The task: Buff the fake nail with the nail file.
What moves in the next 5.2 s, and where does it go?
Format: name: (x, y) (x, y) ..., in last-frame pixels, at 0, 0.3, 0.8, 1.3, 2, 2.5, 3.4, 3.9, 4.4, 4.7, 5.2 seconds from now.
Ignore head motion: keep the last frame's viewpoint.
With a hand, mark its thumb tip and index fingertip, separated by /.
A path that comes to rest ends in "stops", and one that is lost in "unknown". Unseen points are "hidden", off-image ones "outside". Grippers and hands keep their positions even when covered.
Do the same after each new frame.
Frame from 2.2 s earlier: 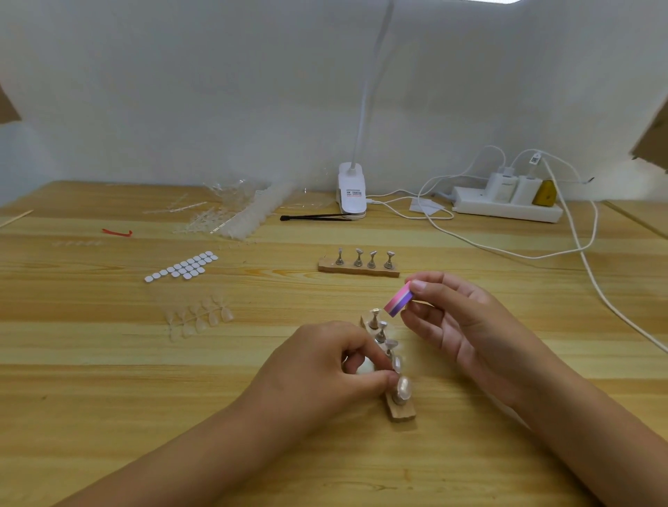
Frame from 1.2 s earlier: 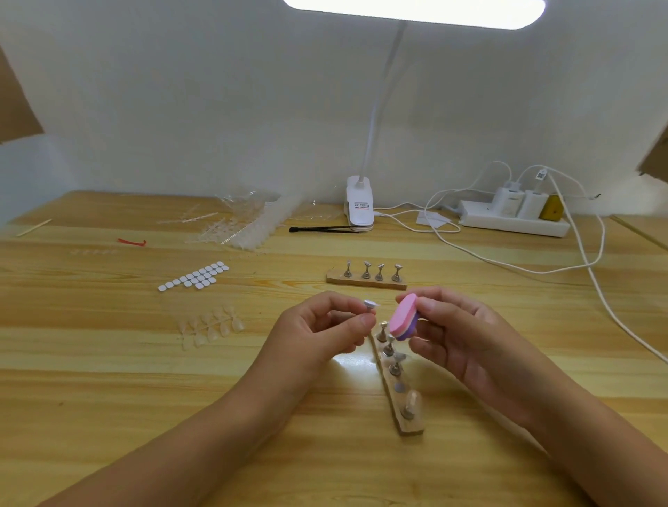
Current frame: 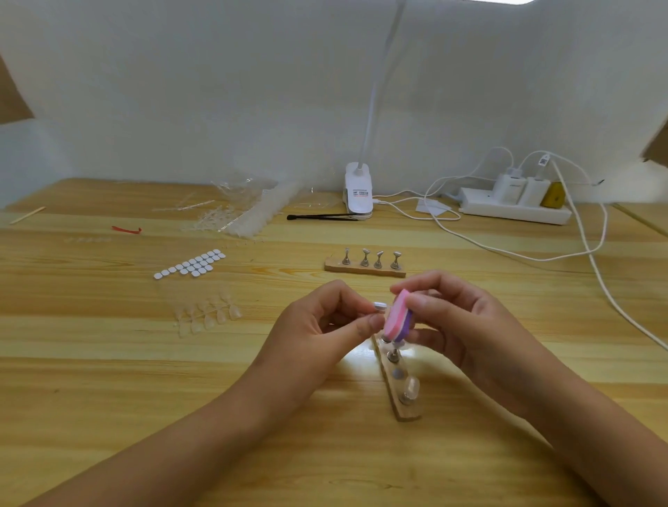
pink and purple nail buffer: (398, 317) (399, 318) (405, 314) (394, 329) (395, 320) (395, 320) (394, 314) (397, 308) (402, 307) (403, 312) (407, 301)
left hand: (388, 322)/(381, 323) (389, 323)/(385, 323) (391, 327)/(387, 327) (387, 326)/(383, 322) (390, 325)/(378, 322) (391, 322)/(379, 321) (378, 317)/(384, 310) (377, 314)/(384, 308) (388, 318)/(382, 311) (383, 319)/(382, 315) (385, 322)/(383, 319)
right hand: (405, 298)/(392, 291) (413, 302)/(391, 294) (414, 299)/(390, 292) (405, 310)/(389, 304) (414, 305)/(410, 295) (408, 304)/(405, 299) (406, 304)/(405, 300) (409, 302)/(408, 297) (418, 301)/(399, 287) (413, 299)/(403, 290) (421, 292)/(408, 283)

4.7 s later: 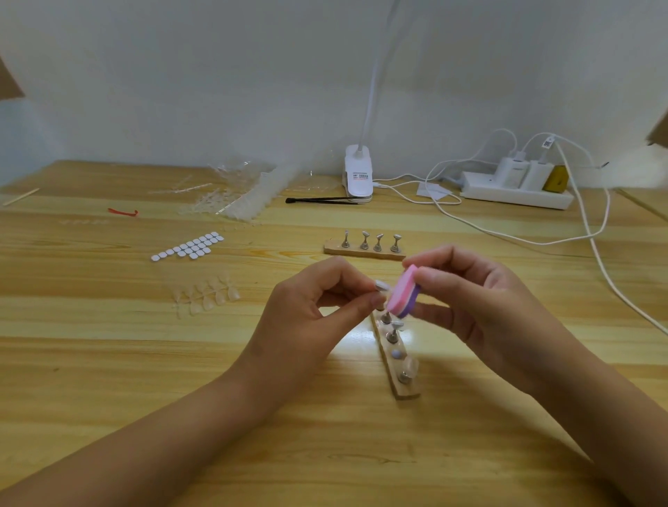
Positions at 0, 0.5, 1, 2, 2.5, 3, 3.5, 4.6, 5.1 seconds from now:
pink and purple nail buffer: (403, 292) (407, 281) (424, 266) (429, 256) (424, 260) (425, 250) (421, 267) (394, 300) (395, 299)
fake nail on metal peg: (381, 289) (386, 293) (388, 297) (365, 284) (400, 351) stops
fake nail on metal peg: (394, 333) (394, 333) (394, 333) (394, 333) (394, 333) (399, 328) (371, 276) (382, 282) (381, 284)
left hand: (382, 299)/(382, 294) (385, 302)/(383, 299) (388, 305)/(389, 300) (374, 293)/(370, 284) (401, 353)/(404, 349) (402, 333)/(393, 333) (373, 288)/(376, 282) (384, 294)/(385, 291) (381, 292)/(387, 287)
right hand: (414, 279)/(403, 270) (422, 271)/(408, 264) (440, 255)/(434, 249) (448, 248)/(434, 241) (443, 252)/(429, 246) (442, 247)/(416, 240) (438, 252)/(410, 248) (411, 281)/(399, 277) (412, 282)/(399, 278)

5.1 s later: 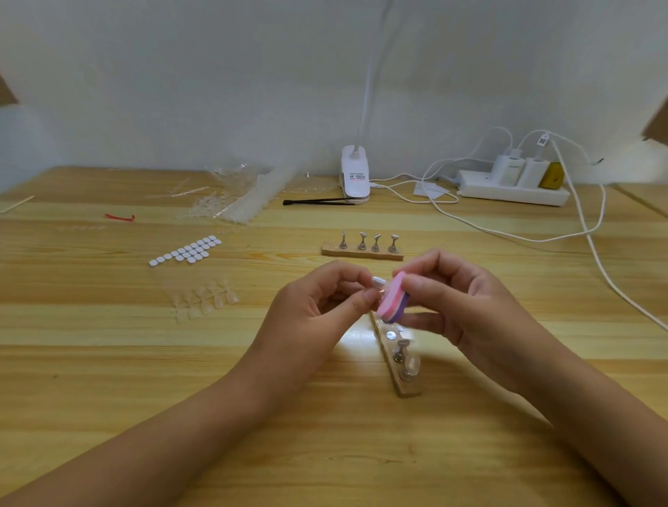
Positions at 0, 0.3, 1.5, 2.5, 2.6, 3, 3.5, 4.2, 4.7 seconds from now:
pink and purple nail buffer: (392, 299) (389, 303) (388, 310) (391, 263) (387, 265) (388, 269) (397, 265) (380, 283) (388, 270)
fake nail on metal peg: (378, 284) (376, 284) (385, 287) (345, 248) (355, 260) (368, 272) stops
left hand: (379, 293)/(385, 288) (376, 294)/(381, 289) (385, 296)/(386, 289) (346, 257)/(348, 257) (355, 272)/(358, 268) (368, 282)/(367, 283) (368, 283)/(367, 283) (367, 283)/(369, 282) (365, 277)/(377, 272)
right hand: (409, 282)/(396, 278) (404, 285)/(393, 283) (397, 288)/(410, 297) (409, 263)/(380, 253) (396, 263)/(379, 249) (408, 265)/(387, 254) (409, 262)/(394, 252) (393, 268)/(385, 260) (406, 266)/(383, 254)

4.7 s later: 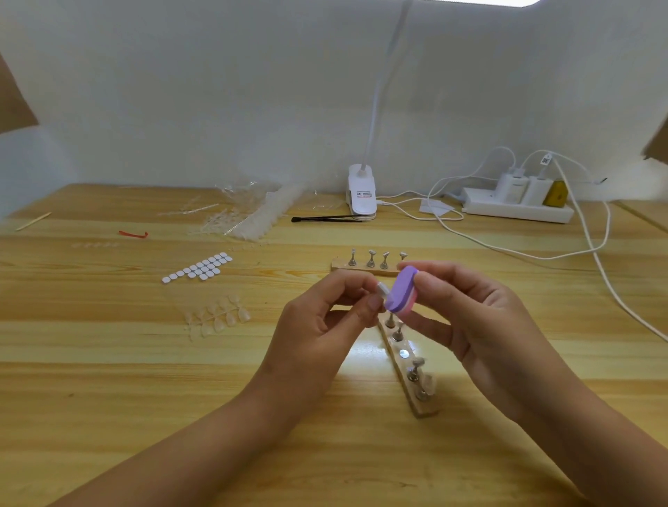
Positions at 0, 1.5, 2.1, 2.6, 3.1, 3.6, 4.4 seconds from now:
pink and purple nail buffer: (402, 291) (454, 253) (441, 266) (427, 285) (428, 285) (425, 291) (406, 310)
fake nail on metal peg: (382, 292) (393, 309) (407, 351) (404, 351) (395, 354) stops
fake nail on metal peg: (399, 332) (399, 332) (399, 332) (399, 332) (392, 330) (373, 307) (390, 304)
left hand: (379, 297)/(391, 293) (395, 317)/(399, 310) (399, 347)/(403, 346) (403, 334)/(392, 335) (395, 329)/(387, 334) (379, 315)/(376, 312) (391, 316)/(394, 313)
right hand: (420, 287)/(397, 275) (479, 248)/(473, 240) (457, 257)/(449, 251) (435, 278)/(417, 274) (434, 277)/(418, 279) (441, 283)/(422, 274) (422, 298)/(407, 288)

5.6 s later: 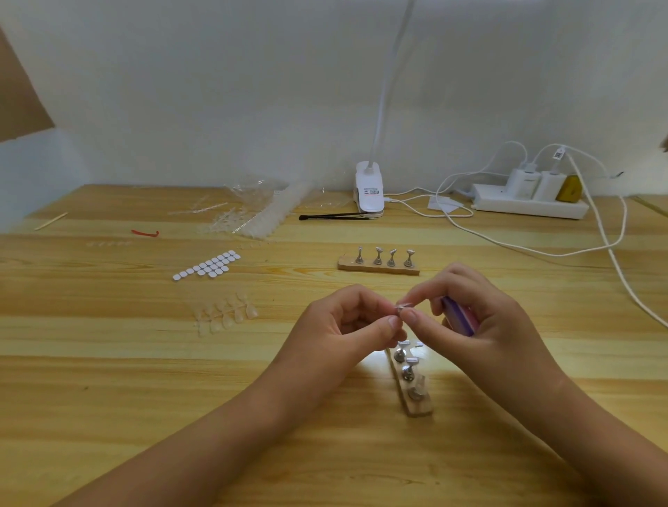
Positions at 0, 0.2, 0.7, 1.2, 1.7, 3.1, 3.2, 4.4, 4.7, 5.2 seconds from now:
pink and purple nail buffer: (459, 316) (462, 314) (454, 312) (453, 310) (451, 311) (457, 325) (453, 329) (447, 308) (398, 316) (392, 320)
fake nail on metal peg: (402, 309) (401, 312) (396, 309) (397, 306) (396, 308) (407, 316) (404, 316) (388, 307) (374, 301) (374, 303)
left hand: (399, 323)/(401, 320) (396, 324)/(399, 320) (399, 317)/(400, 315) (401, 319)/(401, 313) (402, 315)/(401, 314) (406, 315)/(414, 324) (404, 317)/(402, 326) (386, 311)/(392, 313) (381, 310)/(379, 312) (380, 307)/(377, 314)
right hand: (408, 320)/(397, 308) (408, 314)/(402, 312) (403, 316)/(393, 301) (409, 313)/(398, 299) (406, 312)/(394, 301) (408, 319)/(395, 304) (403, 324)/(394, 309) (446, 288)/(396, 282) (407, 323)/(393, 290) (405, 324)/(392, 295)

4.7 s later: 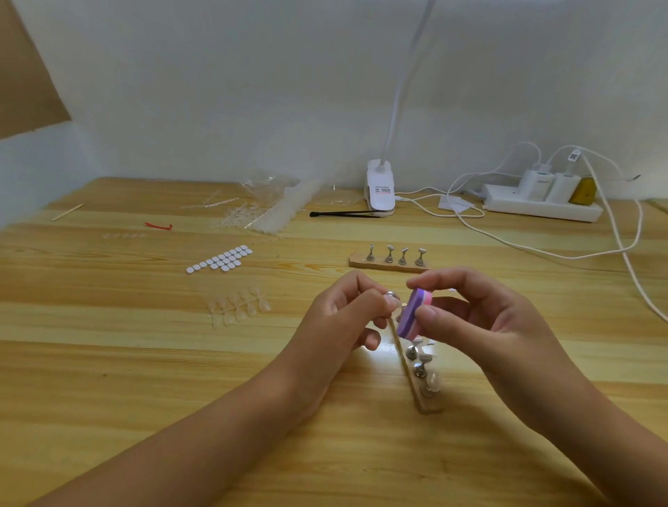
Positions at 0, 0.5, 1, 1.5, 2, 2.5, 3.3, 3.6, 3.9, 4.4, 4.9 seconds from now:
pink and purple nail buffer: (414, 314) (408, 317) (406, 315) (415, 299) (396, 323) (411, 300) (457, 257) (469, 273) (445, 300) (449, 297) (456, 318)
fake nail on metal peg: (391, 298) (391, 299) (388, 296) (387, 296) (385, 297) (386, 295) (386, 295) (397, 300) (402, 302) (410, 307) (408, 325)
left hand: (397, 307)/(395, 309) (395, 304)/(392, 311) (399, 303)/(390, 310) (399, 302)/(391, 307) (399, 304)/(395, 311) (398, 303)/(392, 312) (397, 301)/(385, 306) (404, 301)/(394, 316) (418, 301)/(410, 314) (414, 310)/(406, 318) (402, 314)/(402, 309)
right hand: (424, 320)/(409, 287) (422, 321)/(408, 292) (423, 320)/(422, 295) (427, 315)/(427, 290) (415, 321)/(418, 297) (416, 315)/(425, 291) (475, 265)/(483, 245) (473, 272)/(477, 246) (446, 303)/(407, 290) (413, 316)/(407, 300) (416, 329)/(409, 317)

